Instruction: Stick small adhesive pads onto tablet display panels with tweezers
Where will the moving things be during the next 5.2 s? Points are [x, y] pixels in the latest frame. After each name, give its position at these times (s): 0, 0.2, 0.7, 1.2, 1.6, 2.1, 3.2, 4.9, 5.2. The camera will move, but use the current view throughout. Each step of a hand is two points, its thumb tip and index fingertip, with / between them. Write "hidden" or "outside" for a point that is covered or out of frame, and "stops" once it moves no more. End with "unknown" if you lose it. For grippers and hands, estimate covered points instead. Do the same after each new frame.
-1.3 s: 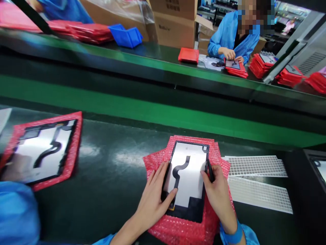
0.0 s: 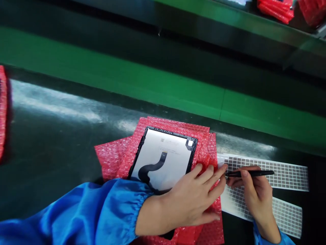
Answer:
black tweezers: [250, 174] [250, 177] [246, 175] [238, 179] [212, 166] [213, 166] [257, 186] [263, 210] [191, 172]
small adhesive pad: hidden hidden hidden [203, 190] [183, 176] [185, 173] [185, 174] [185, 174] hidden
small adhesive pad: hidden hidden hidden hidden hidden hidden hidden [224, 210] [144, 179]
left hand: [221, 217]/[222, 178] [217, 221]/[222, 181] [217, 225]/[221, 183] unknown
right hand: [241, 172]/[238, 173] [239, 174]/[237, 174] [235, 172]/[234, 174] [235, 173]/[229, 179] [207, 161]/[204, 168] [206, 162]/[204, 166] [250, 179]/[244, 176] [255, 199]/[246, 202] [177, 166]/[185, 169]

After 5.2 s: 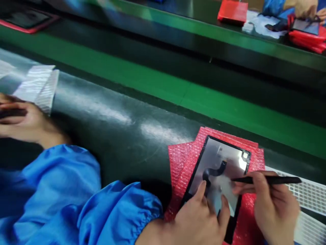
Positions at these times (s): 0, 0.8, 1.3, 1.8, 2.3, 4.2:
black tweezers: [266, 180] [226, 153] [227, 155] [235, 153] [221, 150] [240, 157]
small adhesive pad: [229, 180] [200, 156] [203, 159] [202, 157] [202, 157] hidden
left hand: [222, 215]/[224, 198] [209, 196]/[217, 192] [217, 191]/[210, 192] [216, 212]/[223, 181] [215, 184]/[207, 171] unknown
right hand: [255, 173]/[251, 177] [215, 149]/[215, 157] [214, 150]/[215, 157] [226, 147]/[223, 151] [211, 147]/[211, 151] [230, 148]/[228, 156]

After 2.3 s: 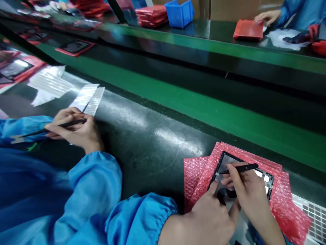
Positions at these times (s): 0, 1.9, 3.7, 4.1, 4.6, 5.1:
black tweezers: [238, 169] [261, 181] [325, 222] outside outside outside
tablet display panel: hidden hidden outside outside hidden [246, 217]
right hand: [228, 165]/[226, 168] [250, 170]/[247, 178] outside/[309, 214] outside outside outside

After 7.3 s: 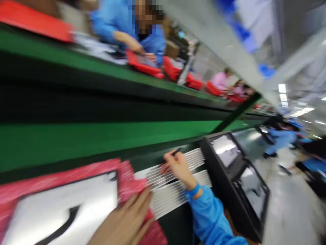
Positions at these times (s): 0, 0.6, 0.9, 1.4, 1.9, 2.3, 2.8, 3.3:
black tweezers: [171, 157] [167, 159] [166, 159] [151, 175] [143, 178] [143, 179] [167, 163] [177, 192]
small adhesive pad: hidden hidden hidden [133, 197] [124, 203] [124, 204] [122, 204] [120, 204]
left hand: [148, 212]/[155, 197] [158, 211]/[156, 196] [157, 208]/[156, 197] [145, 238]/[139, 230] [124, 231]/[121, 209] [124, 232]/[121, 207] [125, 235]/[121, 205] outside/[161, 221]
right hand: [163, 150]/[168, 158] [160, 159]/[162, 162] [159, 159]/[162, 163] [145, 173]/[146, 180] [135, 180]/[137, 187] [135, 180]/[137, 184] [161, 163]/[161, 168] [170, 194]/[169, 197]

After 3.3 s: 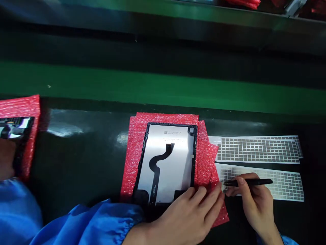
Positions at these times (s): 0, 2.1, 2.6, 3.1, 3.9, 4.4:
black tweezers: [248, 182] [185, 139] [165, 135] [164, 134] [226, 149] [270, 159]
red bubble wrap bag: [165, 169] [165, 169] [165, 169] [165, 169] [161, 171] [157, 173]
small adhesive pad: hidden [168, 152] [146, 149] [145, 148] hidden hidden
right hand: [238, 179]/[235, 180] [179, 134]/[185, 142] [153, 133]/[162, 140] [151, 133]/[160, 141] unknown

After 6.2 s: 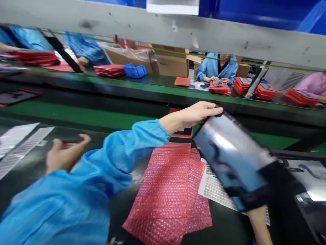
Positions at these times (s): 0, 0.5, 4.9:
black tweezers: [248, 185] [249, 179] outside
tablet display panel: [235, 160] [166, 177] hidden
left hand: [231, 112]/[219, 119] [189, 150]/[187, 150] unknown
right hand: [244, 184]/[245, 187] [241, 173]/[244, 179] outside

